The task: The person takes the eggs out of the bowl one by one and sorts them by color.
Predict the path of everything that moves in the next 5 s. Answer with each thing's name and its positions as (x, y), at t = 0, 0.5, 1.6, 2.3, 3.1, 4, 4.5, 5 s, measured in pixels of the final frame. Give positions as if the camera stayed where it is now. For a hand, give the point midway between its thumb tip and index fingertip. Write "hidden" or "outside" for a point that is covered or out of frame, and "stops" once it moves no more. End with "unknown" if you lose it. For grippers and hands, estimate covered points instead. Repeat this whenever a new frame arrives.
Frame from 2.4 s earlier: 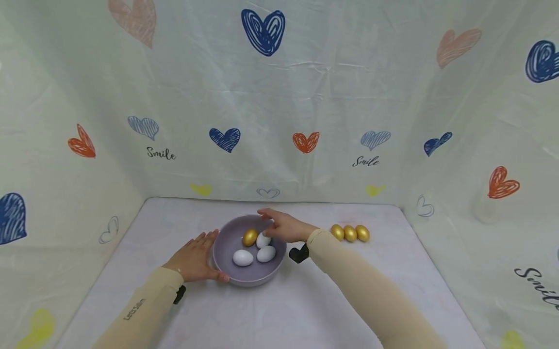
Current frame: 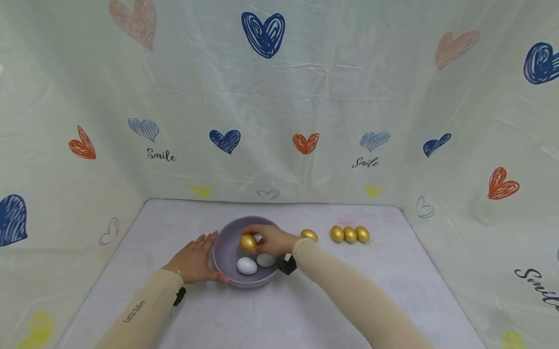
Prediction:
golden egg: (249, 243) (283, 215) (370, 220) (379, 230) (374, 233) stops
right hand: (244, 246) (279, 217) (368, 220) (378, 231) (375, 235) (376, 237) (378, 239) (382, 241)

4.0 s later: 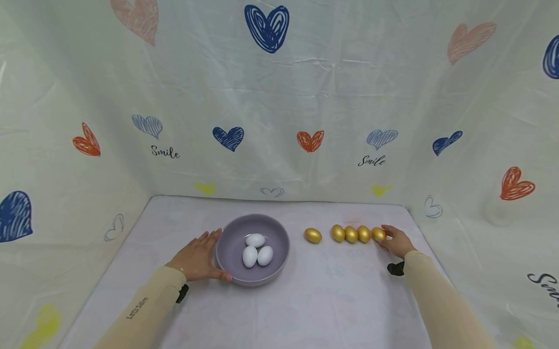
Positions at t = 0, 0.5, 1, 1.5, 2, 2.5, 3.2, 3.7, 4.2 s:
right hand: (382, 237) (383, 239) (388, 242) (374, 223) (316, 220) (269, 240) (256, 258) (255, 263) (256, 258)

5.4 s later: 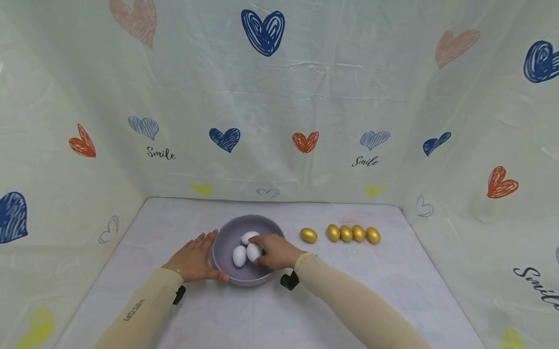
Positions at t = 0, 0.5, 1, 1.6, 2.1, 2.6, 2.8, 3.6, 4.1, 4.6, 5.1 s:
white egg: (254, 252) (274, 235) (305, 245) (304, 256) stops
right hand: (248, 255) (270, 236) (303, 247) (301, 256) (300, 257) (302, 258) (304, 258) (298, 237) (257, 243) (244, 253) (242, 267)

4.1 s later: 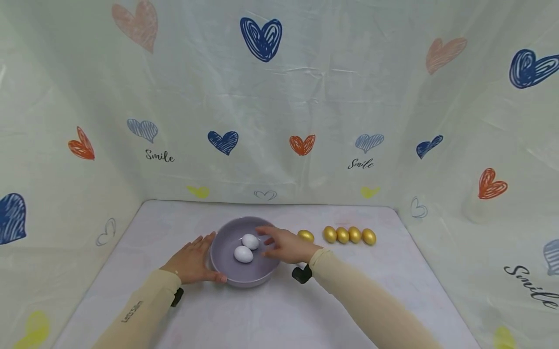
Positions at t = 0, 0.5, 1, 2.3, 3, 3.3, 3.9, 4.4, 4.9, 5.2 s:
white egg: (244, 254) (243, 254) (244, 265) (245, 269) (248, 243) (261, 237) (301, 237) (321, 245) (322, 250) (322, 253)
right hand: (255, 244) (242, 255) (240, 269) (239, 273) (244, 245) (257, 238) (299, 238) (319, 245) (320, 251) (320, 254)

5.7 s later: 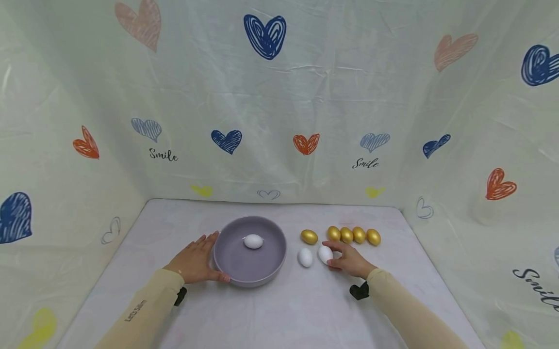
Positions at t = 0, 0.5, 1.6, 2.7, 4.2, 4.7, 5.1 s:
white egg: (253, 241) (253, 241) (253, 241) (253, 241) (251, 262) (250, 249) (264, 238)
right hand: (323, 257) (324, 255) (321, 240) (253, 239) (245, 265) (245, 251) (261, 240)

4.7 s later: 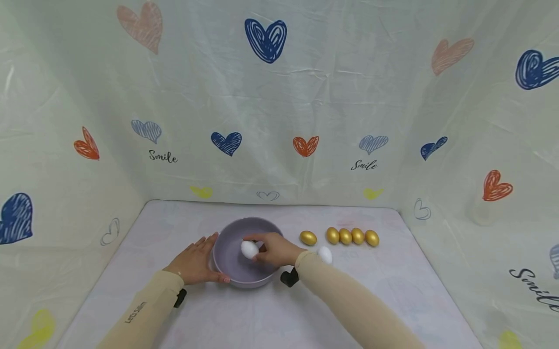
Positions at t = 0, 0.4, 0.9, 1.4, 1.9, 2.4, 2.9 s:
white egg: (250, 250) (264, 239) (299, 232) (336, 239) (341, 249) (340, 252) (339, 254)
right hand: (245, 252) (261, 241) (297, 234) (334, 241) (340, 252) (339, 255) (338, 256)

